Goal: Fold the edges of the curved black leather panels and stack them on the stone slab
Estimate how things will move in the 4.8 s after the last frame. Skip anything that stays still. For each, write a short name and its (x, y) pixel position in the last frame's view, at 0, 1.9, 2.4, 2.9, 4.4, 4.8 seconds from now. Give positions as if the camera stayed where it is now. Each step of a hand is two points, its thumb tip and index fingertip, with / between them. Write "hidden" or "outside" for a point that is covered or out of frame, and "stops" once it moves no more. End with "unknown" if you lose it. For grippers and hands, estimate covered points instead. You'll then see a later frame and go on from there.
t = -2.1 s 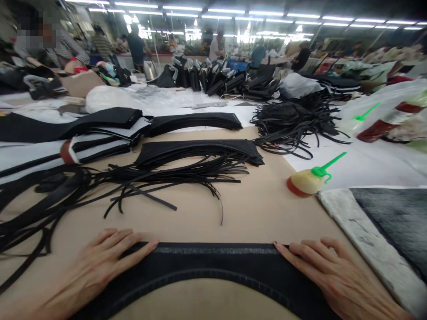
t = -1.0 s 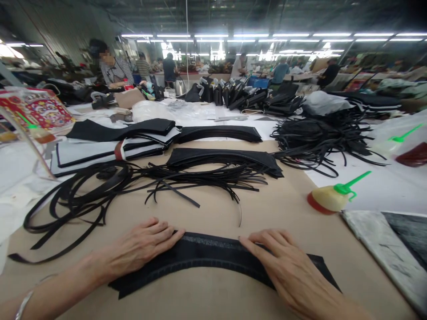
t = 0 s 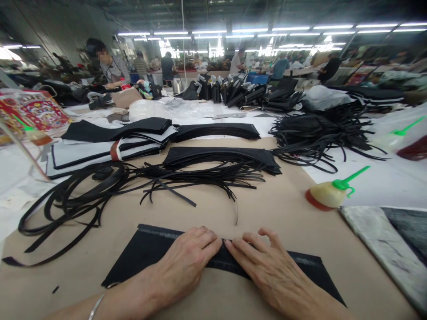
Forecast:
curved black leather panel: (222, 255) (217, 257) (233, 259) (205, 255) (213, 251) (216, 252)
left hand: (210, 252)/(226, 246) (119, 259)/(147, 244) unknown

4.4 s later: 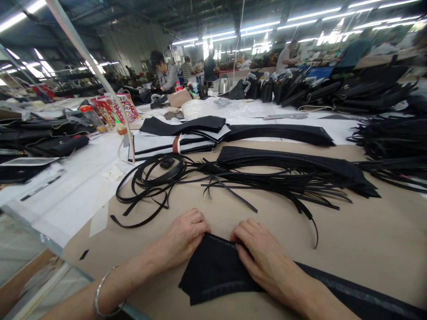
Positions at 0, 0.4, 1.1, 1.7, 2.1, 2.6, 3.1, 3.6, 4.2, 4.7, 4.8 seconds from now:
curved black leather panel: (297, 274) (299, 276) (296, 276) (295, 276) (306, 280) (291, 281) (286, 279) (288, 278) (313, 291) (330, 297) (330, 296)
left hand: (204, 228)/(211, 237) (204, 236)/(209, 244) (197, 241)/(208, 235) (190, 231)/(207, 228) (215, 250)/(236, 237) (225, 256)/(243, 249) (226, 255)/(248, 251) (239, 259)/(261, 256) (295, 280)/(319, 271) (292, 284)/(319, 275) (292, 283)/(320, 276)
right hand: (243, 245)/(234, 248) (245, 251)/(231, 253) (241, 258)/(230, 251) (241, 259)/(231, 255) (245, 252)/(235, 248) (264, 263)/(261, 264) (281, 270)/(272, 265) (307, 279)/(296, 276) (318, 283)/(318, 289) (353, 298)/(348, 300) (356, 298)/(351, 302)

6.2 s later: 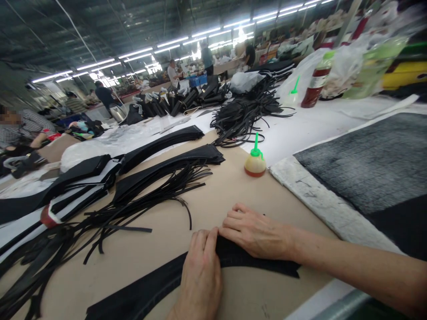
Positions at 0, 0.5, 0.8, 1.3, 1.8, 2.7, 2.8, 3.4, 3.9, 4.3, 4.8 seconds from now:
curved black leather panel: (183, 271) (182, 271) (182, 271) (184, 270) (192, 266) (197, 262) (200, 260) (203, 256) (204, 256) (202, 257) (201, 259)
left hand: (212, 252)/(223, 230) (214, 255)/(228, 234) (213, 255)/(227, 235) (214, 252)/(234, 232) (228, 245)/(243, 231) (231, 246)/(249, 225) (231, 246)/(249, 224) (241, 240)/(261, 222) (246, 241)/(262, 222) (238, 242)/(258, 220) (238, 242)/(252, 223)
right hand: (231, 237)/(228, 240) (240, 235)/(235, 237) (242, 235)/(235, 236) (252, 231)/(243, 232) (258, 229)/(248, 229) (276, 231)/(250, 224) (281, 228)/(253, 221) (294, 235)/(271, 231) (291, 232)/(268, 226) (283, 229)/(260, 222) (292, 219)/(261, 209)

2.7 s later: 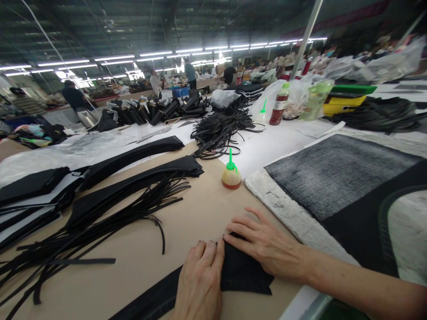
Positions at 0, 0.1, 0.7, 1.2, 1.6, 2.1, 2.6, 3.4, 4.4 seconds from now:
curved black leather panel: (167, 293) (170, 290) (172, 286) (173, 286) (172, 286) (172, 286) (177, 286) (184, 280) (183, 284)
left hand: (206, 266)/(224, 239) (205, 266)/(224, 239) (216, 258)/(235, 235) (221, 258)/(236, 235) (213, 261)/(233, 234) (213, 260)/(226, 237) (214, 284)/(214, 249) outside/(162, 286) outside
right hand: (248, 244)/(225, 239) (252, 240)/(227, 236) (264, 246)/(244, 244) (261, 243)/(241, 240) (255, 241)/(234, 236) (262, 230)/(234, 222) (248, 235)/(225, 231) (200, 279)/(166, 286) unknown

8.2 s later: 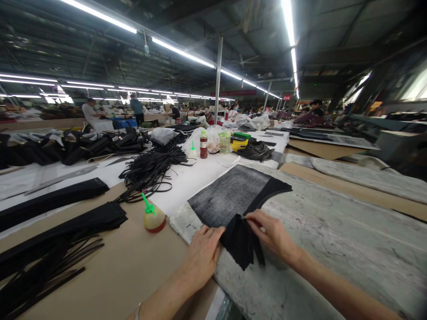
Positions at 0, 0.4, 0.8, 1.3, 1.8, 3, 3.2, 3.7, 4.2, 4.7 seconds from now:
curved black leather panel: (250, 218) (247, 229) (241, 244) (229, 281) outside hidden hidden hidden hidden hidden
left hand: (216, 247)/(228, 230) (224, 251)/(237, 245) (225, 253)/(236, 246) (191, 259)/(181, 228) unknown

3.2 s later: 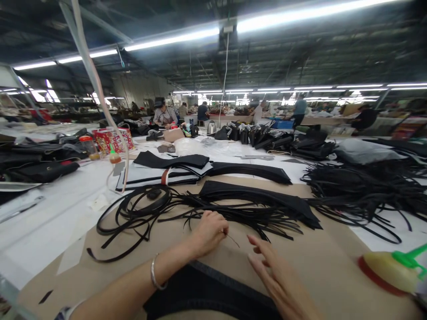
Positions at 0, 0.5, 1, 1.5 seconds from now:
thin black strip: (225, 234) (233, 241) (232, 246) (227, 242)
left hand: (223, 231)/(225, 237) (231, 238)/(237, 241) (226, 248)/(230, 247) (210, 239)/(212, 247)
right hand: (251, 254)/(245, 238) (241, 237)/(240, 247) (230, 247)/(230, 249) (253, 248)/(258, 259)

